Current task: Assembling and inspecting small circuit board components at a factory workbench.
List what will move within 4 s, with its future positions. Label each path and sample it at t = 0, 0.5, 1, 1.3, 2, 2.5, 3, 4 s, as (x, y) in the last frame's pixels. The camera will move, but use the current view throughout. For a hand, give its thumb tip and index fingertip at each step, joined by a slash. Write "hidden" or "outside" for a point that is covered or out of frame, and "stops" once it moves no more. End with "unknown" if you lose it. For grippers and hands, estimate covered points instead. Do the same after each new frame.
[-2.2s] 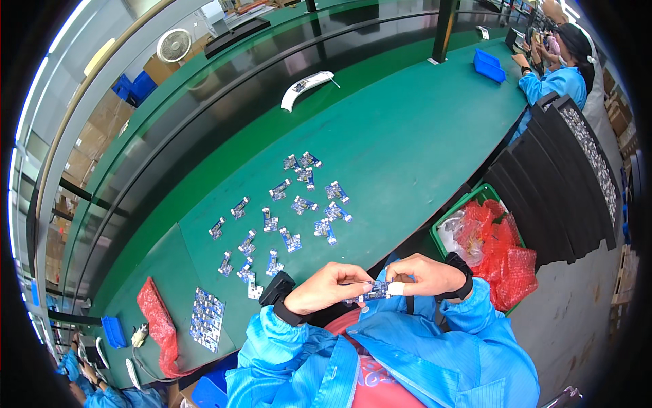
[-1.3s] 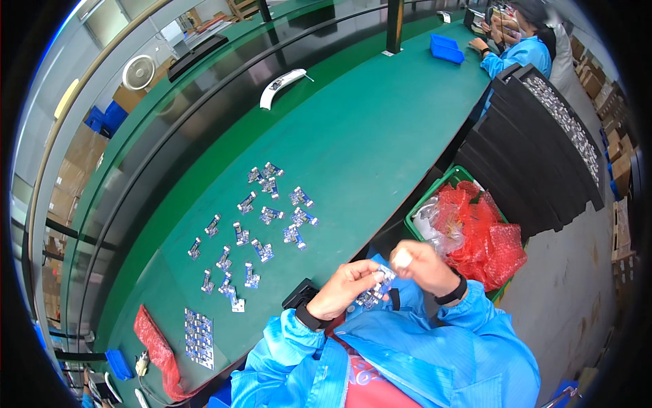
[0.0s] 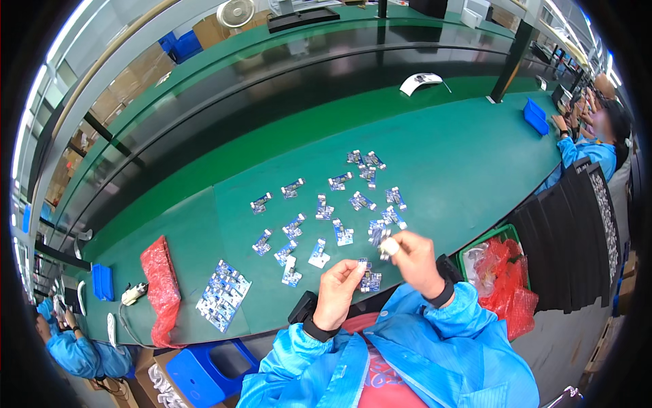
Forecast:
large blue circuit board panel: (223, 295) (223, 295) (223, 295) (223, 295) (224, 295) (236, 313) (373, 299) (473, 279)
small blue circuit board: (370, 278) (355, 277) (375, 287) (328, 264) (223, 235) stops
small blue circuit board: (379, 238) (354, 210) stops
left hand: (361, 266)/(366, 266) (341, 266)/(348, 267) (363, 277)/(371, 280) (321, 257)/(325, 258) (227, 284)/(212, 278) (247, 299)/(239, 281) (364, 272)/(373, 272) (467, 259)/(470, 262)
right hand: (385, 243)/(386, 251) (358, 257)/(361, 256) (371, 270)/(375, 273) (421, 251)/(421, 253) (385, 271)/(382, 261) (280, 280)/(277, 275) (399, 262)/(399, 266) (508, 269)/(509, 260)

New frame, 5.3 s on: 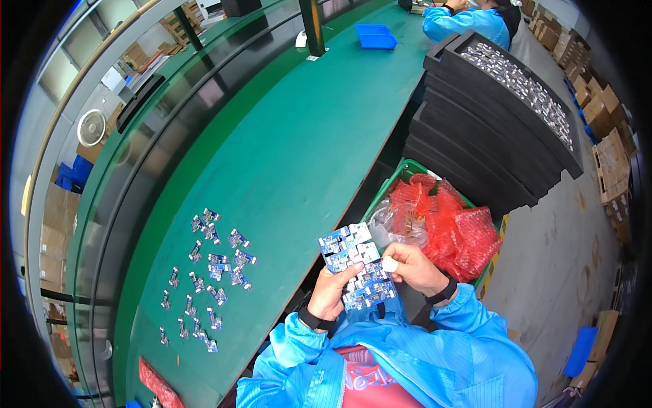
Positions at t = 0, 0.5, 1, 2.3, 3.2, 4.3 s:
large blue circuit board panel: (358, 266) (351, 254) (351, 253) (279, 281) (214, 333) (212, 314)
left hand: (360, 265)/(362, 253) (356, 255)/(354, 241) (352, 251)/(356, 240) (289, 280)/(286, 263) (234, 332)/(227, 313) (243, 360)/(233, 319)
right hand: (384, 262)/(382, 263) (407, 245)/(403, 243) (387, 260)/(384, 264) (413, 215)/(409, 217) (265, 277)/(261, 274) (263, 275)/(251, 271)

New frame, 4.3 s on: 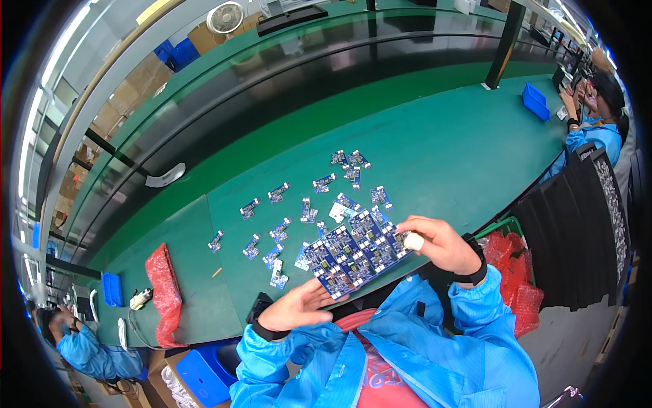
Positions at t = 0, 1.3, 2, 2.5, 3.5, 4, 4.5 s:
large blue circuit board panel: (356, 254) (386, 304) (454, 302) (449, 309) (456, 303) (469, 299) (470, 285)
left hand: (329, 313)/(338, 268) (387, 280)/(393, 279) (460, 294)/(463, 287) unknown
right hand: (409, 243)/(396, 233) (404, 257)/(400, 267) (470, 293)/(468, 293) (470, 296)/(465, 299) (473, 295)/(471, 299) (493, 286)/(490, 283) (486, 291)/(479, 294)

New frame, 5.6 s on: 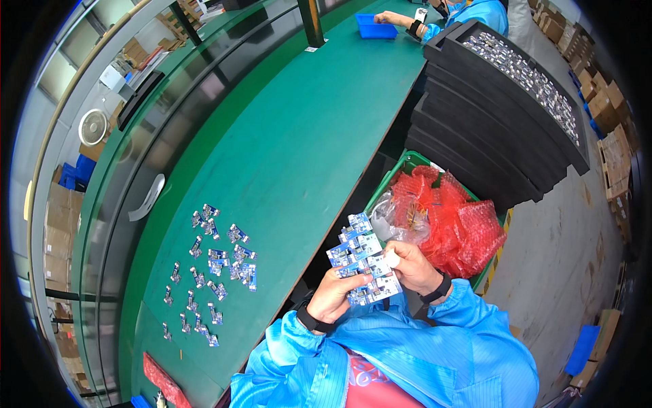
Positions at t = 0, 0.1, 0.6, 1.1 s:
large blue circuit board panel: (364, 262) (363, 258) (356, 248) (351, 247)
left hand: (368, 279)/(371, 261) (368, 277)/(372, 258) (366, 262)/(366, 244) (360, 260)/(359, 241)
right hand: (386, 254)/(384, 262) (389, 250)/(386, 259) (390, 259)/(388, 262) (401, 247)/(397, 247)

